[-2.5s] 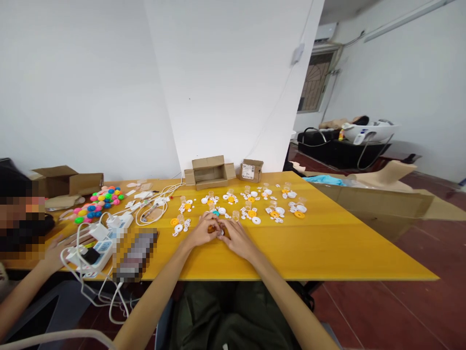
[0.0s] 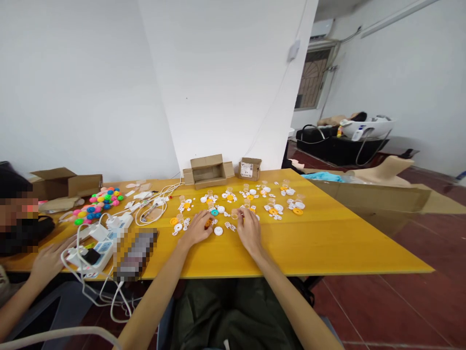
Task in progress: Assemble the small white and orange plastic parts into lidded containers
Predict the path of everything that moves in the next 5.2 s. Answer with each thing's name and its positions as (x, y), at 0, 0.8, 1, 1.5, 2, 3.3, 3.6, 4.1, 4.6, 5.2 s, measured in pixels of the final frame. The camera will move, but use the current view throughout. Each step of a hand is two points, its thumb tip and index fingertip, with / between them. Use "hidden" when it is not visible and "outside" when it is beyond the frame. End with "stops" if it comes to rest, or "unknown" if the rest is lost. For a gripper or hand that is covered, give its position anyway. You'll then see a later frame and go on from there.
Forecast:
round orange plastic lid: (208, 224) (205, 220) (209, 220) (219, 222) (224, 216) (224, 216) (225, 216) (224, 218) (218, 227) (218, 228)
left hand: (208, 227)/(214, 223) (210, 215)/(213, 217) (215, 216)/(218, 215) (221, 223)/(218, 220) (217, 219)/(216, 219) (220, 235)/(219, 230) stops
right hand: (239, 214)/(234, 215) (236, 216)/(230, 209) (231, 218)/(222, 210) (223, 225)/(215, 222) (226, 216)/(223, 218) (225, 219)/(226, 222) (226, 219)/(226, 220) (223, 221)/(224, 224) (219, 230)/(216, 233) (218, 230)/(213, 235)

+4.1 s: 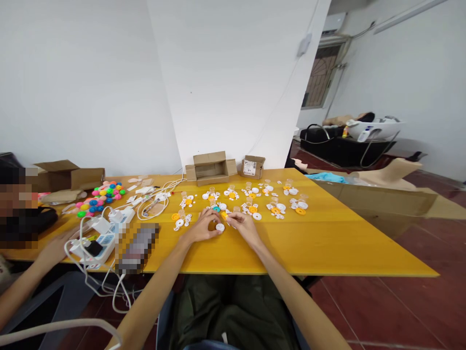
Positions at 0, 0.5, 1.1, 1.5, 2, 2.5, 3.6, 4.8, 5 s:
round orange plastic lid: (225, 215) (219, 224) stops
right hand: (224, 219)/(225, 221) (219, 227)/(217, 229) (219, 227)/(214, 231) (220, 226)/(213, 230) stops

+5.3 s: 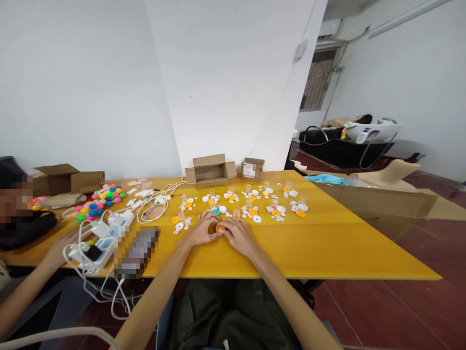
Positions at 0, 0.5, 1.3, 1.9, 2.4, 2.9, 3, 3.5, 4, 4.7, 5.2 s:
small clear container with white parts: (220, 231) (221, 232) (221, 232) (221, 232) (220, 232) (220, 227) (219, 225) stops
left hand: (222, 233)/(220, 228) (222, 233)/(220, 229) (220, 234)/(220, 231) (220, 233)/(221, 231) (222, 233)/(222, 232) (221, 228)/(221, 225) (222, 226)/(221, 223) (220, 222)/(221, 218) (222, 222)/(222, 218) (223, 223)/(223, 217) (224, 224)/(226, 218)
right hand: (220, 229)/(214, 229) (221, 229)/(215, 229) (221, 229)/(216, 229) (219, 230)/(216, 231) (222, 228)/(217, 230) (225, 222)/(219, 223) (225, 222)/(219, 221) (221, 217)/(218, 218) (221, 220)/(221, 222) stops

